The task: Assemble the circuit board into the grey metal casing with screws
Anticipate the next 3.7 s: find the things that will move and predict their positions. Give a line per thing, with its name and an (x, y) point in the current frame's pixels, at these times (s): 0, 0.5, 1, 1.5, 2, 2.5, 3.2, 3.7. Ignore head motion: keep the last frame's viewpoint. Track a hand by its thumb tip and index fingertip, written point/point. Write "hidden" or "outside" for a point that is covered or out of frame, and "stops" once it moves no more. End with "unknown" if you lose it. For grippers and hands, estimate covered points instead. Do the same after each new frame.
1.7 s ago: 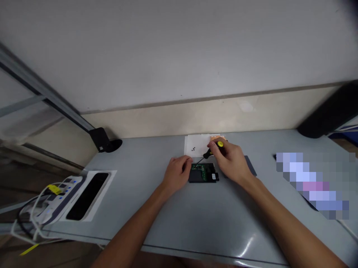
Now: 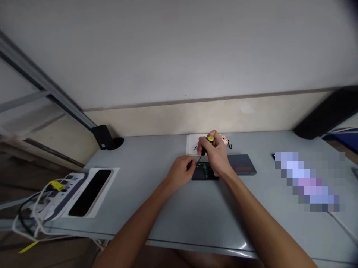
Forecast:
black and yellow screwdriver: (204, 150) (209, 151) (207, 150) (208, 149) (206, 150) (208, 147) (206, 146) (238, 159)
grey metal casing cover: (242, 165) (242, 165) (242, 165) (242, 165) (242, 165) (242, 165) (242, 165) (233, 166)
left hand: (193, 162)/(197, 166) (193, 161)/(197, 165) (192, 162)/(197, 165) (193, 162)/(196, 166) (192, 162)/(196, 165) (192, 162)/(197, 165) (192, 163)/(197, 165) (199, 170)/(201, 161)
right hand: (199, 134)/(209, 141) (204, 132)/(215, 140) (208, 129)/(205, 139) (213, 128)/(210, 139) (212, 130)/(205, 139) (214, 127)/(201, 133) (202, 136)/(201, 132) (231, 167)/(222, 153)

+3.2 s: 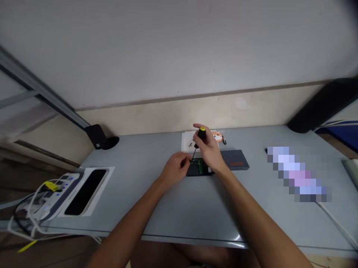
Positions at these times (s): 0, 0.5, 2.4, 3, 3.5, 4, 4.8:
black and yellow screwdriver: (198, 142) (230, 155) hidden hidden hidden hidden (233, 133)
grey metal casing cover: (234, 159) (225, 162) (207, 169) stops
left hand: (186, 160)/(192, 161) (192, 166)/(195, 158) (199, 185)/(200, 159) (199, 185)/(201, 159) (199, 186)/(201, 159) (197, 185)/(198, 156) (201, 183)/(201, 159)
right hand: (193, 132)/(193, 128) (223, 162)/(215, 149) unknown

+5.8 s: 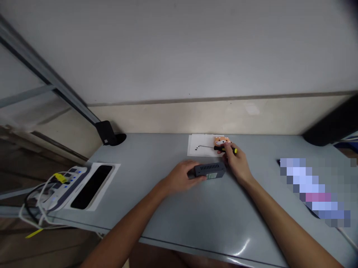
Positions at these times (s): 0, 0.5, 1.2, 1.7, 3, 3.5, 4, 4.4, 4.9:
black and yellow screwdriver: (219, 148) (218, 149) (229, 154) (227, 159) (228, 157) (218, 149) (220, 149) (240, 151) (239, 154)
casing base with green circuit board: (211, 175) (210, 174) (210, 172) (211, 171) (211, 172) (211, 172) (210, 173) (202, 169) (204, 169)
grey metal casing cover: (210, 169) (209, 167) (210, 165) (210, 165) (211, 165) (210, 166) (211, 165) (202, 162) (205, 163)
left hand: (205, 178)/(205, 171) (205, 176)/(204, 166) (204, 175)/(199, 169) (204, 175)/(204, 159) (204, 172)/(198, 172) (202, 171)/(201, 172) (201, 170)/(204, 166) (194, 165)/(200, 160) (201, 165)/(204, 165)
right hand: (225, 140)/(218, 147) (223, 141)/(218, 148) (233, 144)/(232, 149) (231, 148)/(229, 154) (232, 145)/(232, 151) (220, 144)/(218, 150) (224, 142)/(221, 149) (247, 136)/(245, 146) (244, 140)/(244, 149)

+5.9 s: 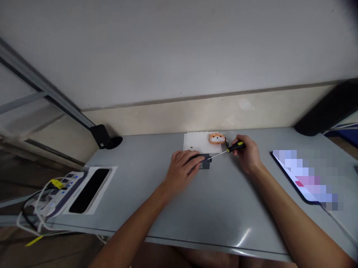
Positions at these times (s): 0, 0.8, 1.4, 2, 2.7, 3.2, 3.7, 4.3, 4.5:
black and yellow screwdriver: (231, 149) (233, 148) (234, 146) (236, 145) (235, 144) (234, 145) (227, 146) (213, 147) (212, 148)
left hand: (198, 162)/(204, 159) (197, 163)/(206, 159) (192, 165)/(206, 161) (198, 164)/(206, 160) (198, 165)/(208, 162) (198, 165)/(207, 163) (189, 160)/(192, 156) (195, 159)/(194, 159) (194, 158)/(193, 161)
right hand: (236, 137)/(235, 144) (239, 135)/(237, 142) (241, 133)/(240, 140) (243, 133)/(242, 139) (243, 133)/(241, 140) (243, 133)/(239, 140) (233, 135)/(228, 143) (218, 138)/(214, 146) (216, 139)/(213, 147)

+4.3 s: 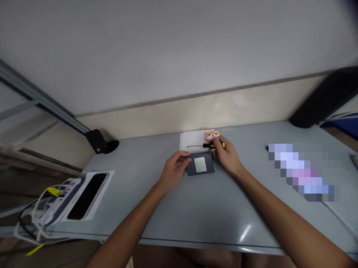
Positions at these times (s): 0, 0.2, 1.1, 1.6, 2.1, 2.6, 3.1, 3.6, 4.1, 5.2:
black and yellow screwdriver: (208, 145) (207, 146) (209, 144) (216, 139) (213, 144) (213, 148) stops
grey metal casing cover: (200, 159) (199, 159) (202, 169) (199, 162) stops
left hand: (190, 158)/(190, 158) (190, 157)/(190, 160) (196, 178)/(197, 160) (186, 154)/(187, 166) (181, 150)/(187, 154) (182, 155)/(187, 157) (186, 158)/(188, 158) (188, 156)/(187, 159) (188, 156)/(187, 158) (181, 153)/(185, 156)
right hand: (212, 135)/(209, 144) (210, 137)/(208, 145) (215, 134)/(210, 143) (225, 125)/(219, 137) (219, 134)/(217, 141) (218, 139)/(217, 144) stops

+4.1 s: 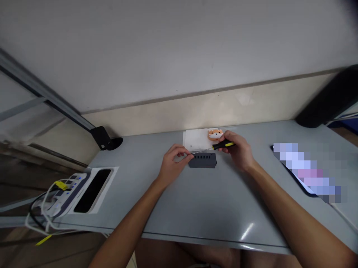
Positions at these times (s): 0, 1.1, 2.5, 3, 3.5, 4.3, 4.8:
black and yellow screwdriver: (218, 147) (216, 146) (213, 143) (229, 142) stops
grey metal casing cover: (202, 160) (202, 160) (201, 160) (195, 159) (196, 159) stops
left hand: (192, 154)/(190, 156) (184, 151)/(188, 153) (189, 157)/(193, 156) (183, 153)/(188, 152) (194, 158)/(197, 155) (195, 159)/(203, 154) (195, 158)/(204, 155)
right hand: (223, 136)/(221, 141) (221, 135)/(219, 142) (216, 136)/(213, 142) (234, 131)/(234, 136) stops

